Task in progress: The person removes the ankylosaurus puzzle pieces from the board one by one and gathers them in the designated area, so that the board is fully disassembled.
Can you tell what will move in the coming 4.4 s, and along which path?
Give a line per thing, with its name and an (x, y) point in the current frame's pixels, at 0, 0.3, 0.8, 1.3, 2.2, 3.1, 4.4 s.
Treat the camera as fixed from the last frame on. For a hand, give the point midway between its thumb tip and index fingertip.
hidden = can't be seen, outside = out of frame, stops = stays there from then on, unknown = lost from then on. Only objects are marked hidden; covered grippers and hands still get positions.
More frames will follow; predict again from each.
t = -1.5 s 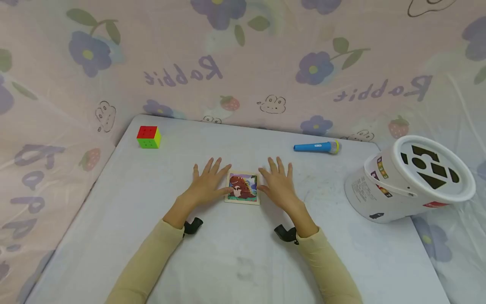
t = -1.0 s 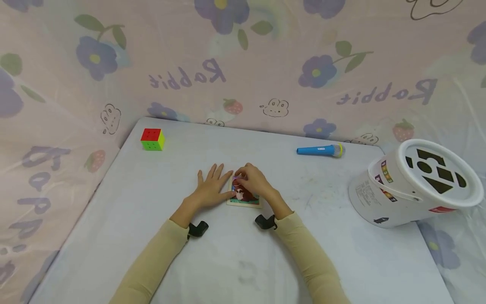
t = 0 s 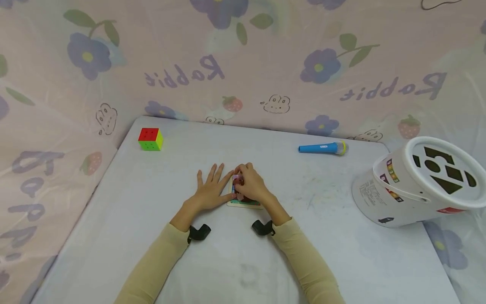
purple and red-brown corner puzzle piece: (238, 180) (239, 178) (273, 178) stops
purple, yellow and brown edge puzzle piece: (247, 182) (247, 182) (247, 182) (247, 182) (245, 182) (246, 180) (288, 183)
right hand: (237, 180) (240, 175) (276, 175) (274, 178) (243, 182) (244, 181) (291, 182)

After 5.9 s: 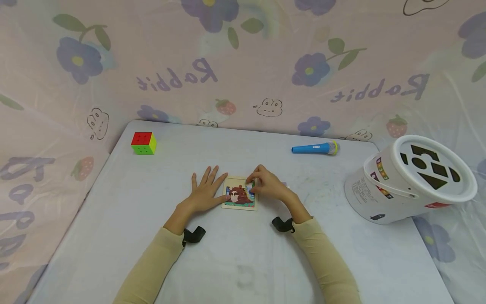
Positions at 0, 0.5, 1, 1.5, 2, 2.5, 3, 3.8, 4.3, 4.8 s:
white, purple and green corner puzzle piece: (250, 184) (249, 185) (249, 185) (249, 184) (264, 179) (294, 184) (304, 189) stops
right hand: (250, 188) (248, 190) (249, 188) (248, 185) (266, 179) (296, 181) (306, 186) stops

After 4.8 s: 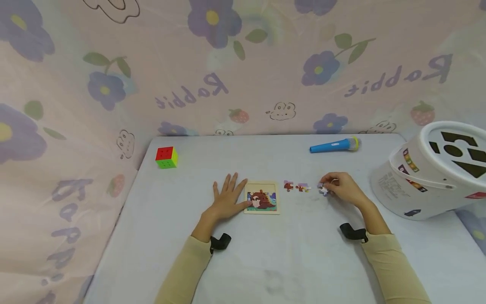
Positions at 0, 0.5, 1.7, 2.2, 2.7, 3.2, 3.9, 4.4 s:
blue, white and brown edge puzzle piece: (253, 197) (253, 197) (253, 197) (253, 197) (252, 196) (252, 196) (260, 186) (287, 198)
right hand: (326, 185) (323, 186) (306, 176) (273, 185) (253, 194) (254, 194) (257, 188) (289, 197)

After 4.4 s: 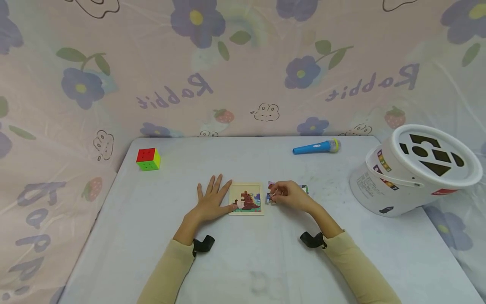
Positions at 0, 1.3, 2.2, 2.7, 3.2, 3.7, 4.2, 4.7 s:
red-brown cross-shaped puzzle piece: (247, 198) (247, 198) (246, 196) (246, 195) (247, 193) (276, 195) (292, 204) (291, 204)
right hand: (273, 197) (274, 201) (244, 198) (245, 199) (245, 198) (275, 189) (291, 201) (291, 200)

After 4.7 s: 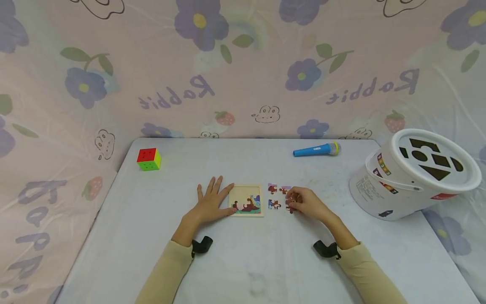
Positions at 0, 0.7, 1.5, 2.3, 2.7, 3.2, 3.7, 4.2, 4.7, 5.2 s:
right hand: (290, 202) (273, 199) (252, 200) (254, 200) (252, 201) stops

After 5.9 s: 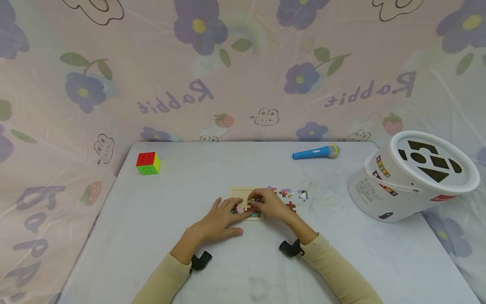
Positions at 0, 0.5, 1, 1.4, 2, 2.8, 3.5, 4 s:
blue and purple edge puzzle piece with brown tab: (255, 202) (257, 200) (257, 202) (268, 190) (303, 207) stops
left hand: (249, 224) (250, 226) (250, 228) (250, 228) (250, 229) (235, 210) stops
right hand: (251, 203) (254, 201) (258, 204) (271, 192) (307, 206) (281, 201) (237, 211) (238, 212)

